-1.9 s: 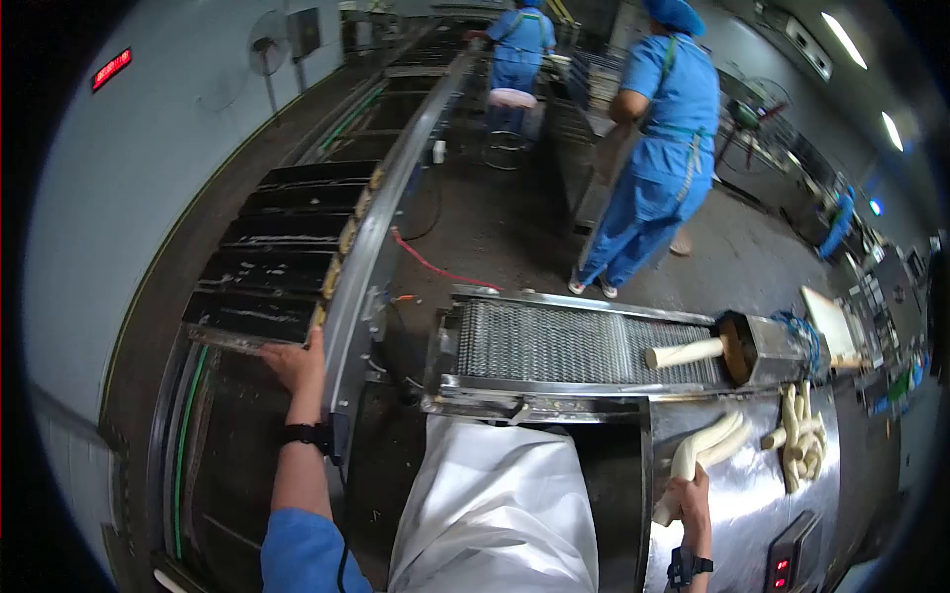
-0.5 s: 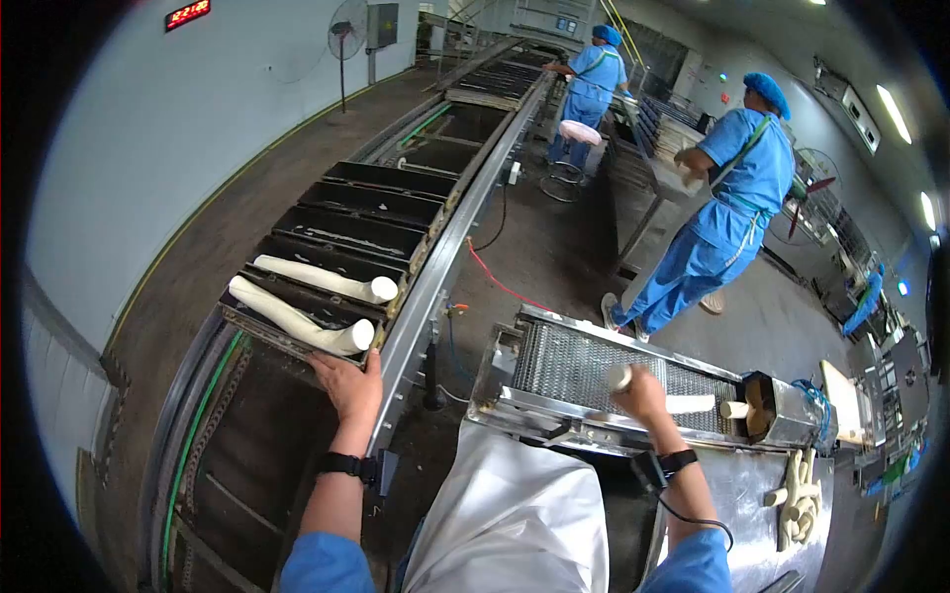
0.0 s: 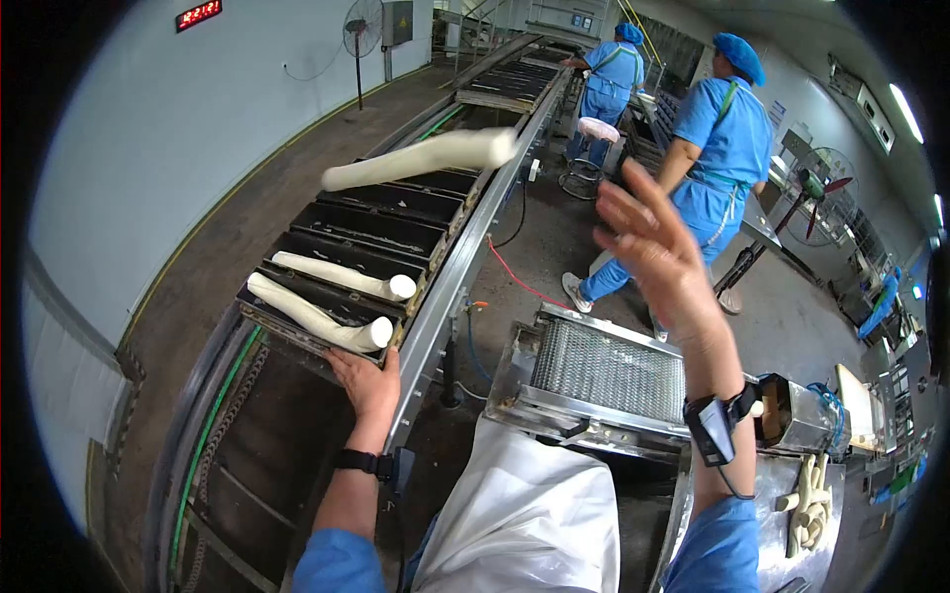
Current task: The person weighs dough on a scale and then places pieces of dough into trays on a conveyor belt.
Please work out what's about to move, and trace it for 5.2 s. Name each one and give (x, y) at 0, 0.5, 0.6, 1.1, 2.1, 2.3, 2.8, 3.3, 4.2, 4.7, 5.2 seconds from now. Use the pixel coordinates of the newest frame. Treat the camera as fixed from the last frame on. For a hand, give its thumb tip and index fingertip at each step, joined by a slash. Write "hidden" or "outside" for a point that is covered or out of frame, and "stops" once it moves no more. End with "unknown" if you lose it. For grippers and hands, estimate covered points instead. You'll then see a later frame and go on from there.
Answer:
white dough log: (315, 319) (315, 319) (315, 319) (315, 319) (315, 319) (315, 319) (284, 357) (199, 590) stops
white dough log: (341, 276) (341, 276) (341, 276) (341, 276) (341, 276) (341, 276) (341, 276) (281, 357) (211, 555) stops
white dough log: (420, 156) (348, 228) (348, 228) (348, 228) (348, 228) (348, 228) (348, 228) (348, 228) (241, 363) (245, 442) (216, 500)
white dough log: (756, 408) (756, 408) (756, 408) (728, 394) (437, 208) (437, 208) (437, 208) (437, 208) (437, 208) (437, 208) (245, 455)
white dough log: hidden hidden hidden hidden (758, 411) (758, 411) (758, 411) (737, 402) (696, 417) (612, 371) (257, 410)
black five-slot baking tray: (364, 259) (382, 250) (385, 251) (383, 249) (371, 252) (383, 249) (228, 478) stops
left hand: (391, 350)/(328, 348) (392, 349)/(331, 347) (392, 349)/(331, 346) (391, 348)/(329, 346) (387, 347)/(327, 348) (377, 345)/(315, 337) (355, 343)/(320, 333) (365, 382)/(340, 342) (270, 374)/(246, 363) (288, 442)/(256, 430) (305, 448)/(271, 429)
right hand: (629, 245)/(631, 176) (679, 416)/(694, 390) (683, 414)/(696, 386) (676, 408)/(677, 393) (660, 355)/(678, 316) (699, 446)/(722, 434) (725, 481)/(742, 480) (691, 421)/(705, 396) (655, 423)/(666, 407) (679, 345)/(667, 283) (568, 444)/(550, 371)

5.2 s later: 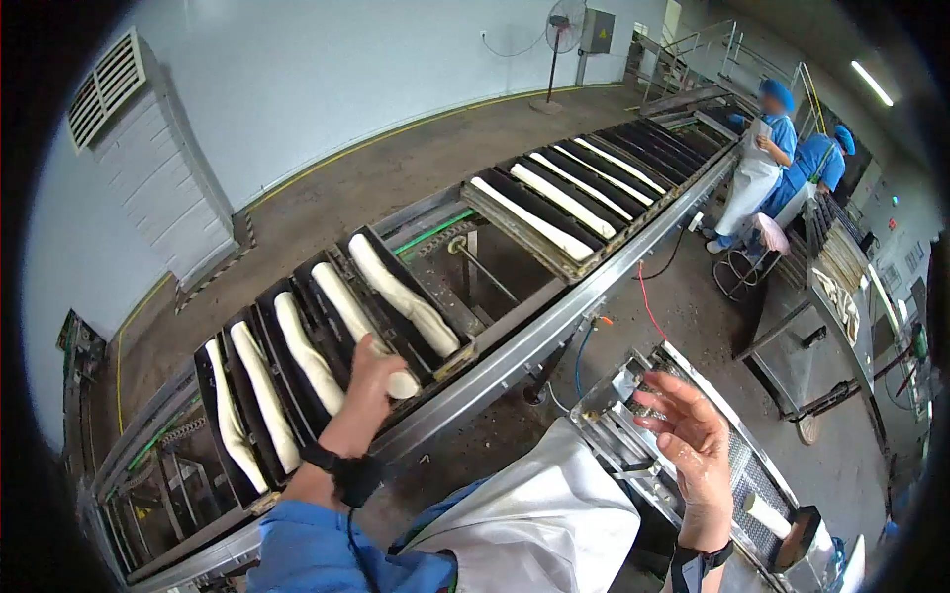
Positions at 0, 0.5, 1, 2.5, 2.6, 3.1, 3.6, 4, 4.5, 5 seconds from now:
white dough log: (361, 328) (349, 310) (299, 312) hidden hidden hidden hidden hidden hidden hidden
white dough log: (769, 516) (769, 516) (786, 474) outside outside outside outside outside outside (766, 590)
white dough log: hidden hidden hidden (823, 489) (823, 489) (823, 489) (813, 490) (805, 497) (876, 267) (415, 246)
left hand: (400, 362)/(374, 333) (348, 341)/(349, 295) (571, 341)/(592, 333) (602, 310)/(611, 298) (599, 309)/(609, 298) (701, 385)/(716, 367) (757, 472)/(768, 451) (743, 475)/(750, 458) (751, 272)/(743, 274) (388, 289)/(344, 285)
right hand: (656, 443)/(666, 377) (713, 454)/(727, 431) (739, 474)/(759, 459) outside outside outside outside outside outside outside

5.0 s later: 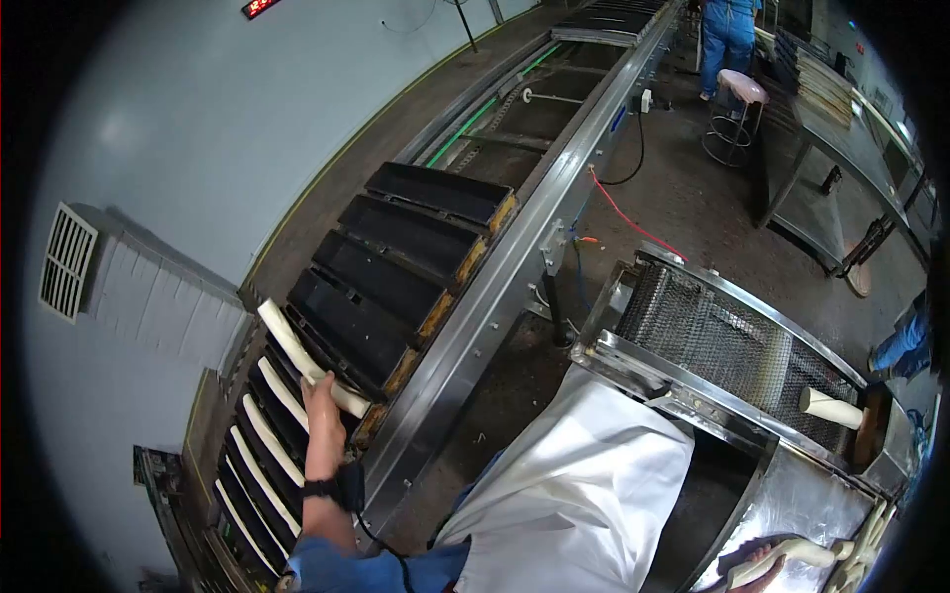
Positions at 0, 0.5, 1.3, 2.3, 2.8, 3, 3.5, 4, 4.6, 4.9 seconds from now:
white dough log: (779, 554) (786, 533) (397, 240) (397, 240) (397, 240) (397, 240) (397, 240) (397, 240) (326, 338) (316, 357)
white dough log: (309, 363) (309, 356) (329, 270) (321, 273) (324, 272) (327, 270) (323, 271) (308, 307) (244, 463) (244, 463)
white dough log: (831, 408) (831, 408) (831, 408) (585, 134) (419, 201) stops
white dough log: hidden hidden (726, 497) (726, 497) (726, 497) (763, 442) (231, 166) (277, 314) stops
black five-slot baking tray: (393, 282) (371, 284) (397, 211) (390, 215) (401, 208) (407, 206) (402, 207) (389, 237) (301, 394) (301, 394)
left hand: (331, 376)/(307, 379) (361, 363)/(332, 364) (425, 271)/(382, 276) (429, 272)/(381, 275) (428, 271)/(380, 276) (429, 270)/(382, 275) (434, 267)/(385, 272) (396, 312)/(363, 311) (382, 349)/(357, 328) (364, 369)/(350, 337)
right hand: (766, 555)/(779, 546) (791, 520)/(784, 509) (587, 325)/(577, 272) (604, 134)/(615, 59) (759, 384)/(773, 352) (776, 410)/(788, 392) (784, 106)/(763, 76) (753, 363)/(781, 334) (799, 417)/(822, 386) (798, 412)/(813, 387)

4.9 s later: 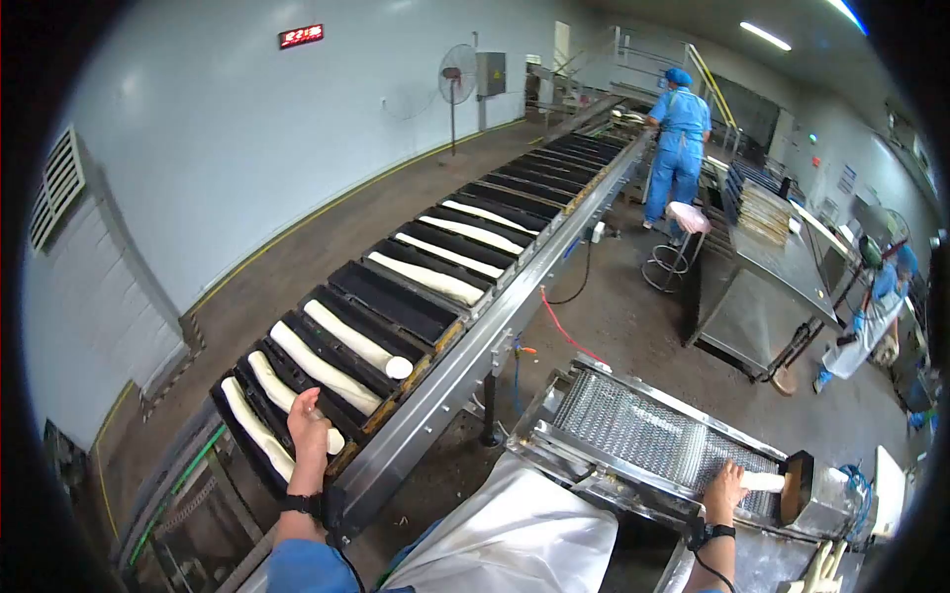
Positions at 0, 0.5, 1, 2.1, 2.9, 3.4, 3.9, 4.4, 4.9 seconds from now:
white dough log: (289, 400) (224, 460) (224, 460) (224, 460) (224, 460) (224, 460) hidden hidden hidden
white dough log: (324, 369) (280, 396) (249, 429) (249, 429) (249, 429) (249, 429) hidden hidden hidden
white dough log: (356, 341) (356, 341) (264, 398) (265, 418) (265, 418) (265, 418) hidden hidden hidden
white dough log: (754, 480) (703, 459) (231, 350) (310, 383) (302, 387) (302, 387) (302, 387) hidden hidden
white dough log: hidden hidden hidden (773, 405) (740, 314) (498, 222) (527, 182) (611, 143) (611, 143)
left hand: (326, 425)/(319, 393) (306, 414)/(281, 388) (314, 435)/(299, 407) (330, 389)/(312, 366) (457, 297)/(457, 279) (509, 257)/(497, 230) (521, 233)/(510, 224) (527, 238)/(529, 218) (592, 236)/(597, 227)
right hand: (718, 483)/(731, 463) (708, 450)/(724, 432) (482, 483)/(468, 362) (707, 408)/(712, 387) (735, 315)/(740, 302) (654, 220)/(631, 194) (672, 275)/(668, 266) (740, 321)/(750, 311) (767, 351)/(783, 354)

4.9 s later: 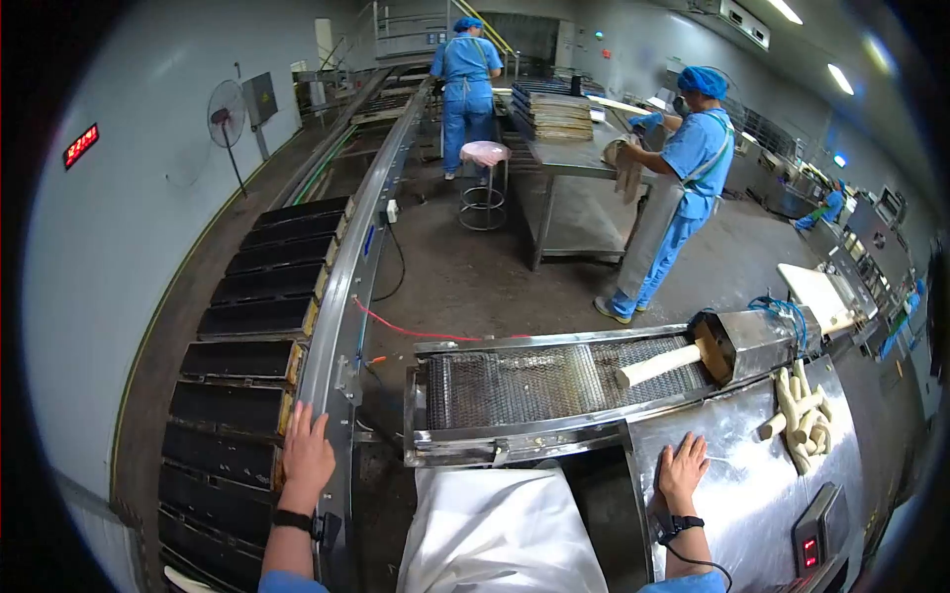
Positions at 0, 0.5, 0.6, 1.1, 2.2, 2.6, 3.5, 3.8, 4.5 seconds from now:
white dough log: (659, 365) (659, 365) (634, 368) (621, 382) (744, 501) (779, 492) stops
white dough log: hidden hidden hidden hidden (694, 371) (694, 371) (636, 376) (620, 372) (727, 493)
black five-slot baking tray: (282, 267) (282, 267) (282, 267) (282, 267) (282, 267) (263, 350) (271, 283) (271, 283) (262, 317)
left hand: (323, 443)/(323, 419) (327, 456)/(325, 427) (326, 457)/(325, 430) (321, 460)/(318, 434) (270, 505)/(249, 492) (274, 411)/(254, 383) (275, 388)/(238, 389) (281, 388)/(243, 386) (278, 392)/(222, 397)
right hand: (670, 448)/(693, 433) (611, 402)/(623, 374) (584, 398)/(586, 371) (578, 434)/(584, 412) (705, 474)/(722, 463) (679, 465)/(700, 450) (587, 406)/(596, 376) (529, 402)/(524, 388) (722, 540)/(741, 533)

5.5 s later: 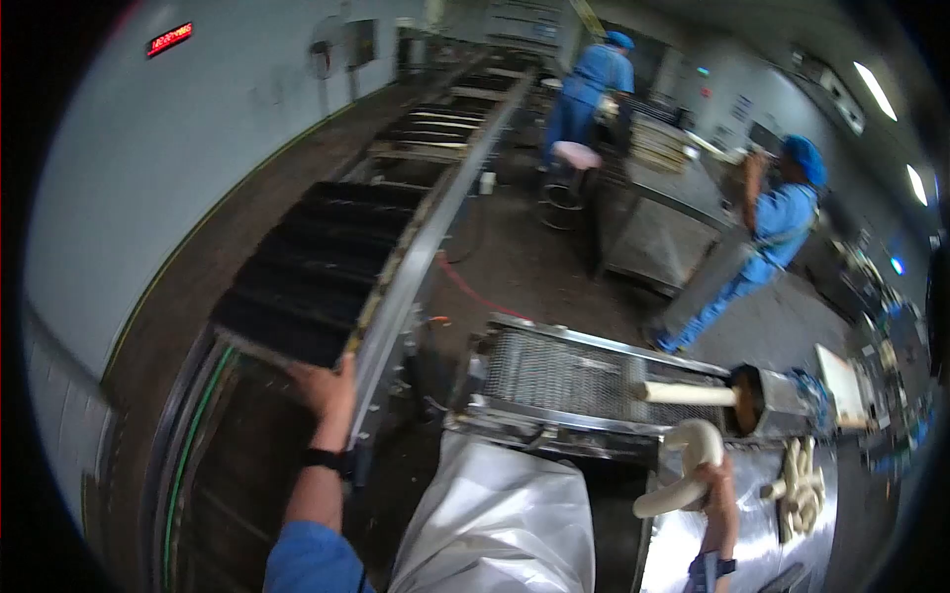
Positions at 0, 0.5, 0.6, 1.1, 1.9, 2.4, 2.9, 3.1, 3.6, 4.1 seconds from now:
white dough log: (695, 442) (239, 246) (259, 279) (274, 293) stops
white dough log: (675, 494) (322, 301) (294, 337) (274, 336) (274, 336) (274, 336) (274, 336) (274, 336) (274, 336) (255, 373)
black five-slot baking tray: (316, 274) (295, 285) (299, 276) (306, 273) (309, 272) (310, 272) (311, 273) (311, 273) (315, 270) (300, 297)
white dough log: (686, 394) (686, 394) (686, 394) (632, 386) (301, 257) stops
white dough log: hidden hidden hidden (695, 403) (695, 403) (688, 402) (487, 193) (317, 207) (359, 225) (359, 225)
right hand: (701, 472)/(701, 449) (337, 272)/(358, 252) (372, 303)/(386, 272) (577, 402)/(581, 379) (547, 316)/(553, 272) (662, 416)/(668, 397) (646, 160)/(631, 133) (595, 211)/(599, 163) (683, 460)/(704, 452) (688, 440)/(709, 433)

